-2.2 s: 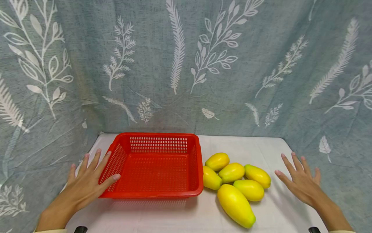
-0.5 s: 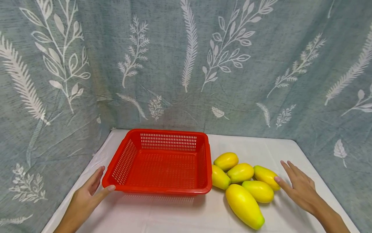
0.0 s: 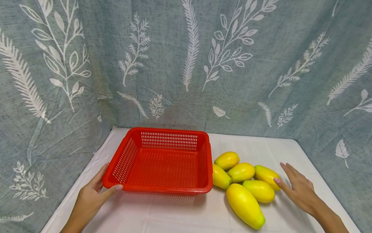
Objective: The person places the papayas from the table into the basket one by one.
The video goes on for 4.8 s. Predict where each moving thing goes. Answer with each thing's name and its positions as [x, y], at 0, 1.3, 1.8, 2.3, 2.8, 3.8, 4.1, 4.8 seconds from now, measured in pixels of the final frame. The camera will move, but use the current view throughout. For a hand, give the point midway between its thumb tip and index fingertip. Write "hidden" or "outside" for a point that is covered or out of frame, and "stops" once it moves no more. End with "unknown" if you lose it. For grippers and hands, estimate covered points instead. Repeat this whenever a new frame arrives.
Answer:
small yellow papaya: [268, 177] [268, 175] [268, 175] [270, 172] [261, 169] [232, 165] [221, 166] [195, 167]
right hand: [267, 169] [258, 171] [259, 171] [262, 166] [254, 163] [226, 159] [216, 161] [190, 162]

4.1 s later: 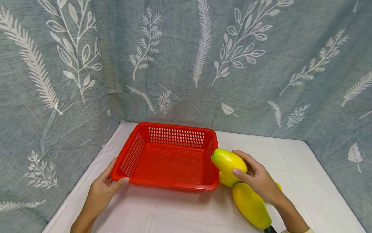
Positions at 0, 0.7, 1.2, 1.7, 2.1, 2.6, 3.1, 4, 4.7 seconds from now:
small yellow papaya: [229, 164] [203, 164] [186, 164] [172, 163] [163, 171] stops
right hand: [224, 159] [198, 159] [181, 159] [169, 156] [171, 159] [182, 160] [203, 161] [241, 170] [244, 181]

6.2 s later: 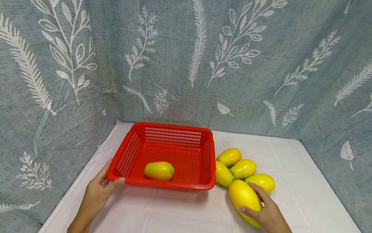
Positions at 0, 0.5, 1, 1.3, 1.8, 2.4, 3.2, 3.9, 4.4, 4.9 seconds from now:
large yellow papaya: [246, 203] [246, 197] [243, 190] [238, 185] [223, 177] [206, 171] [187, 162] [177, 161] stops
right hand: [233, 190] [234, 185] [234, 179] [229, 174] [215, 169] [198, 163] [179, 155] [174, 152] [179, 155] [188, 155]

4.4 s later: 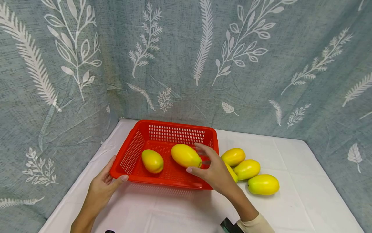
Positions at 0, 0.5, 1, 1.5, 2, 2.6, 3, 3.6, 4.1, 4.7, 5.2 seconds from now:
small yellow papaya: [263, 184] [263, 184] [263, 184] [263, 184] [263, 184] [263, 184] [263, 184] [265, 185] [262, 188] [259, 191] [259, 192]
right hand: [183, 154] [191, 154] [215, 155] [237, 157] [248, 163] [255, 170] [260, 175] [256, 175] [250, 179] [246, 183] [246, 185]

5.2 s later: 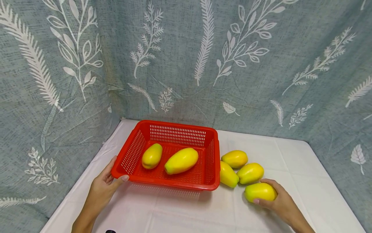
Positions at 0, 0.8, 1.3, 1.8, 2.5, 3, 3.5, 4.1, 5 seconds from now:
small yellow papaya: [260, 193] [264, 182] [258, 174] [241, 167] [216, 165] [200, 164] [185, 166] stops
right hand: [247, 186] [251, 176] [244, 168] [229, 162] [205, 161] [190, 161] [188, 161] [196, 163] [217, 165]

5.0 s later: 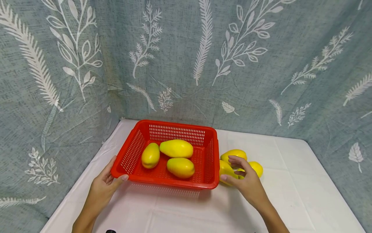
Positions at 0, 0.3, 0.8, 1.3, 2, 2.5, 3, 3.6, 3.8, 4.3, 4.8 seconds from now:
right hand: [216, 164] [227, 165] [244, 167] [255, 168] [251, 168] [244, 166] [238, 167] [234, 167] [234, 168] [237, 168] [241, 166]

